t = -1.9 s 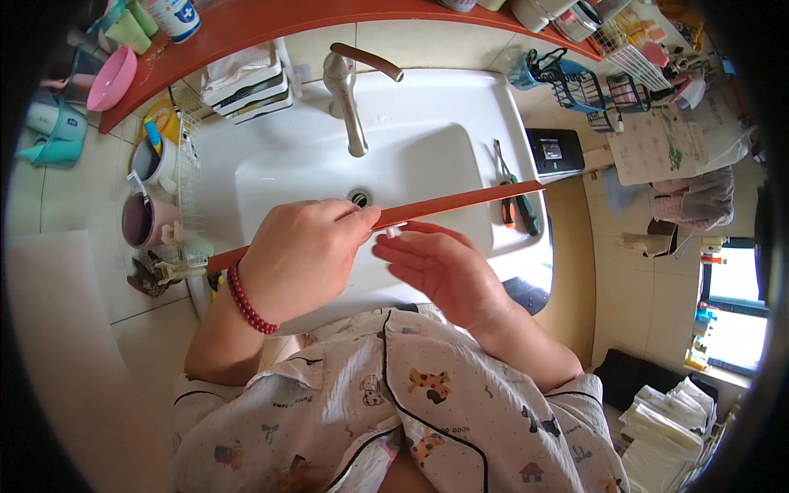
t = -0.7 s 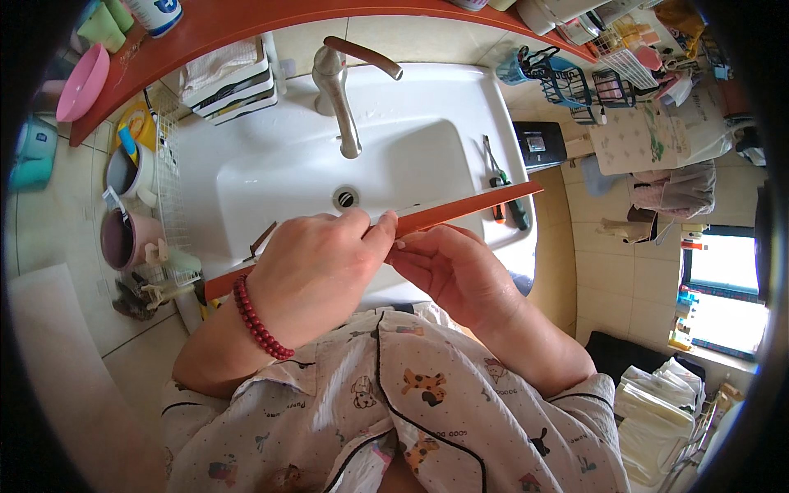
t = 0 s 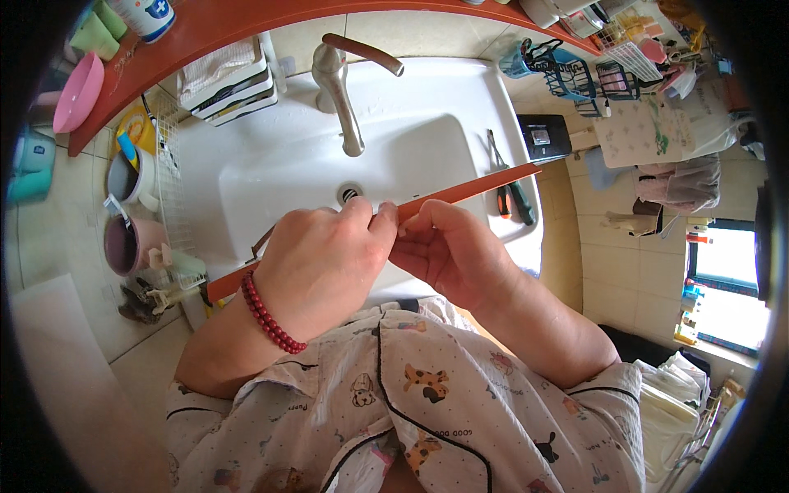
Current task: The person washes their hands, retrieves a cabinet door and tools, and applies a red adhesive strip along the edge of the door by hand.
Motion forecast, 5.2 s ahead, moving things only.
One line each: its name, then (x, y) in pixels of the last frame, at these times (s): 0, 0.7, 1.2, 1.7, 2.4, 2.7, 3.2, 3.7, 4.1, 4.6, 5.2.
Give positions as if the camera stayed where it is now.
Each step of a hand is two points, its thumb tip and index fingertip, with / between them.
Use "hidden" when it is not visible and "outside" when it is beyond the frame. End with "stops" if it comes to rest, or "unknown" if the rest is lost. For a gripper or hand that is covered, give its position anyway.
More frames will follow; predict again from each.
cream cabinet door with red edge: (403, 211) (399, 207) (406, 200) (396, 195) (386, 206) (379, 215) (375, 220) (379, 207) (398, 201) (346, 207) (309, 251)
small round white plastic hook: hidden hidden (405, 221) (406, 231) (389, 200) (386, 189) (394, 200) (477, 240) (552, 266) (572, 165) (561, 144)
clear adhesive pad scrap: hidden hidden hidden hidden hidden hidden (379, 197) (379, 177) (363, 175) hidden hidden
left hand: (360, 240)/(382, 210) (354, 237)/(366, 212) (362, 225)/(370, 201) (362, 215)/(371, 193) (365, 202)/(382, 184) (362, 193)/(368, 183) (366, 197)/(379, 178) (357, 176)/(366, 158) (351, 191)/(360, 159) (279, 208)/(256, 186) (220, 222)/(217, 215)
right hand: (412, 215)/(391, 220) (402, 206)/(384, 216) (395, 222)/(390, 221) (407, 204)/(381, 204) (400, 205)/(384, 211) (388, 192)/(381, 207) (403, 210)/(404, 218) (486, 249)/(486, 253) (562, 267)/(560, 274) (576, 159)/(572, 156) (569, 140)/(563, 142)

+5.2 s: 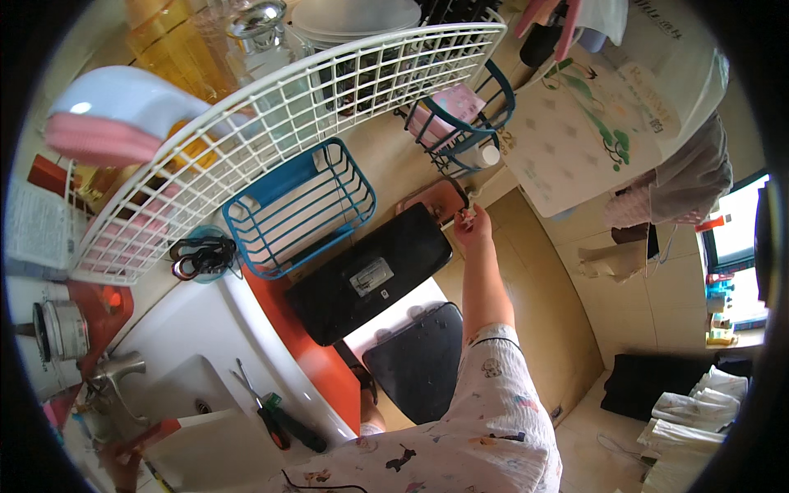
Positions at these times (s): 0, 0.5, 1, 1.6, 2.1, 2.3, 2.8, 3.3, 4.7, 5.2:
cream cabinet door with red edge: (185, 456) (173, 463) (167, 440) (151, 457) (150, 458) (151, 458) (151, 460) (153, 464) stops
clear adhesive pad scrap: hidden hidden hidden (131, 435) (132, 437) (133, 436) (133, 444) (133, 447) stops
left hand: (127, 453)/(122, 453) (135, 459)/(122, 452) (139, 433)/(122, 434) (122, 440)/(123, 431) (123, 442)/(124, 436) (125, 440)/(124, 433) (124, 443)/(121, 435) (125, 446)/(124, 439) (131, 449)/(126, 447) (130, 448)/(127, 446)
right hand: (478, 203)/(469, 211) (472, 190)/(470, 194) (402, 368)/(399, 368) (143, 436)/(132, 424) (138, 434)/(135, 425) (140, 433)/(134, 424) (140, 440)/(135, 431) (139, 442)/(136, 435) (146, 443)/(139, 434) (144, 446)/(139, 437)

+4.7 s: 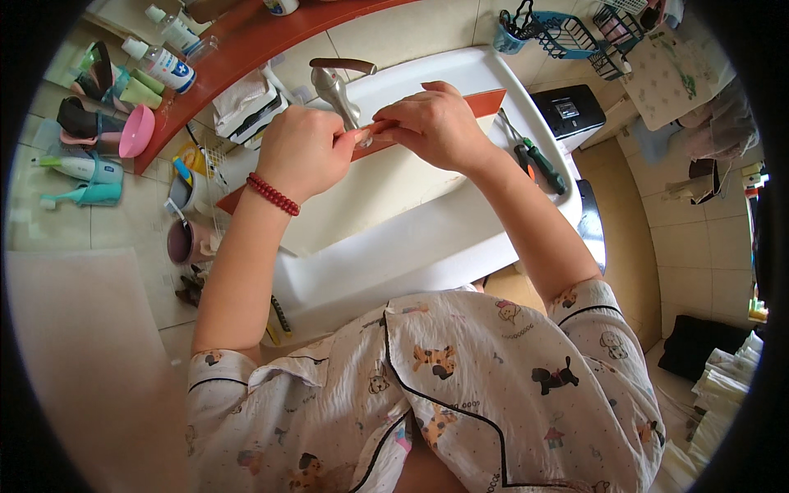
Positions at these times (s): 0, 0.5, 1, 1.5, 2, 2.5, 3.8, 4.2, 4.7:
left hand: (359, 133)/(334, 142) (359, 131)/(341, 137) (364, 133)/(342, 139) (347, 142)/(341, 141) (349, 140)/(346, 137) (343, 148)/(340, 150) (343, 143)/(342, 138) (349, 140)/(342, 134) (347, 149)/(339, 139)

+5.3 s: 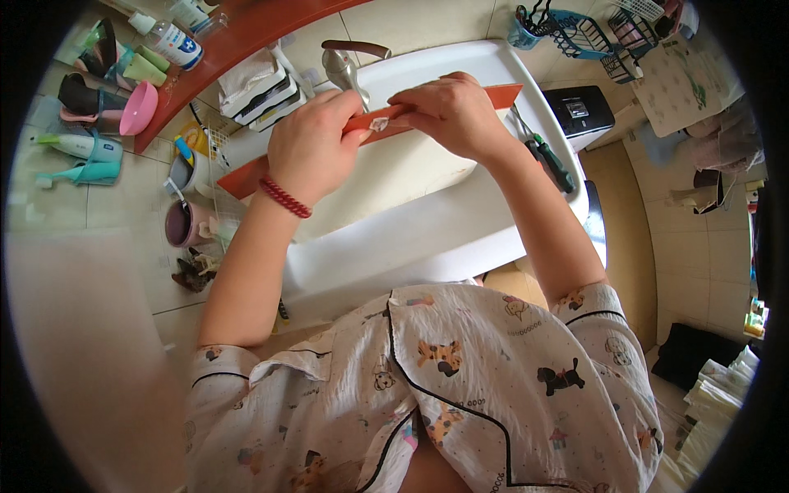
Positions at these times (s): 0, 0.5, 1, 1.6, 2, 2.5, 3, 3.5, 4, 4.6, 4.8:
left hand: (357, 129)/(344, 120) (356, 128)/(348, 121) (358, 123)/(346, 119) (363, 120)/(346, 122) (365, 118)/(346, 118) (367, 120)/(346, 120) (360, 126)/(342, 126) (362, 124)/(342, 121) (362, 121)/(344, 118) (375, 119)/(346, 125) (368, 117)/(344, 122)

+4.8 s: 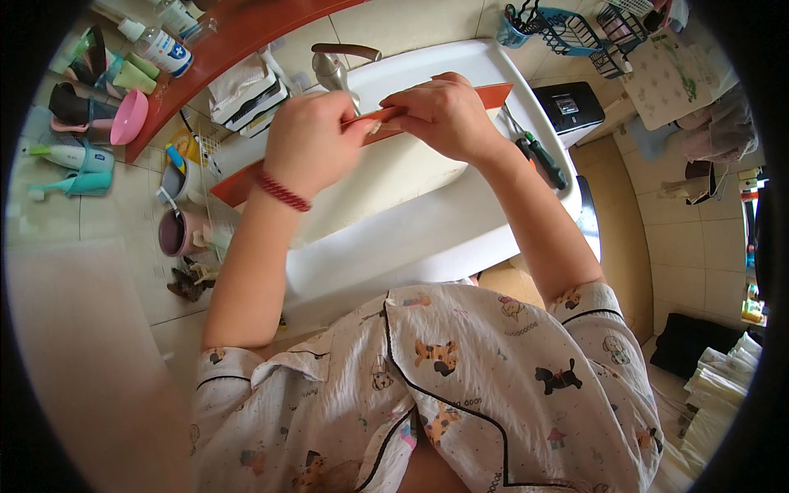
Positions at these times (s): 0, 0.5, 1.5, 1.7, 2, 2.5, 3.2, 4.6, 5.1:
clear adhesive pad scrap: (376, 127) (373, 130) (376, 127) (373, 124) (374, 125) (377, 128) (382, 133) (379, 143) (446, 148)
left hand: (363, 119)/(338, 124) (360, 128)/(340, 128) (357, 132)/(339, 122) (355, 130)/(342, 119) (357, 131)/(342, 120) (354, 136)/(344, 121) (360, 141)/(356, 128) (353, 144)/(355, 134) (357, 150)/(352, 129)
right hand: (394, 123)/(390, 106) (393, 124)/(390, 109) (393, 121)/(390, 107) (391, 121)/(388, 109) (394, 121)/(388, 107) (387, 131)/(389, 135) (390, 139)/(385, 139) (389, 154)/(382, 152) (453, 157)/(444, 154)

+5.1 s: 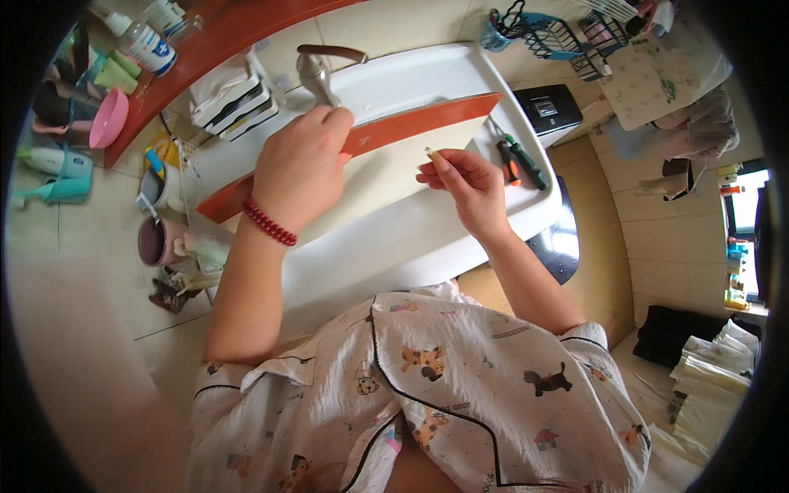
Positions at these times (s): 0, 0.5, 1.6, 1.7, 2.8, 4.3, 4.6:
cream cabinet door with red edge: (365, 170) (394, 160) (371, 161) (364, 164) (365, 204) (355, 165) (354, 166)
clear adhesive pad scrap: (430, 152) (528, 148) hidden hidden hidden hidden hidden
left hand: (343, 154)/(339, 133) (331, 160)/(323, 140) (294, 158)/(282, 141) (290, 157)/(276, 142) (299, 188)/(276, 174) (333, 132)/(316, 121) (327, 132)/(316, 114)
right hand: (438, 161)/(428, 158) (543, 131)/(532, 132) (518, 206)/(515, 204) (516, 204)/(514, 201) (579, 103)/(579, 105) (361, 122)/(378, 107) (359, 119)/(379, 110)

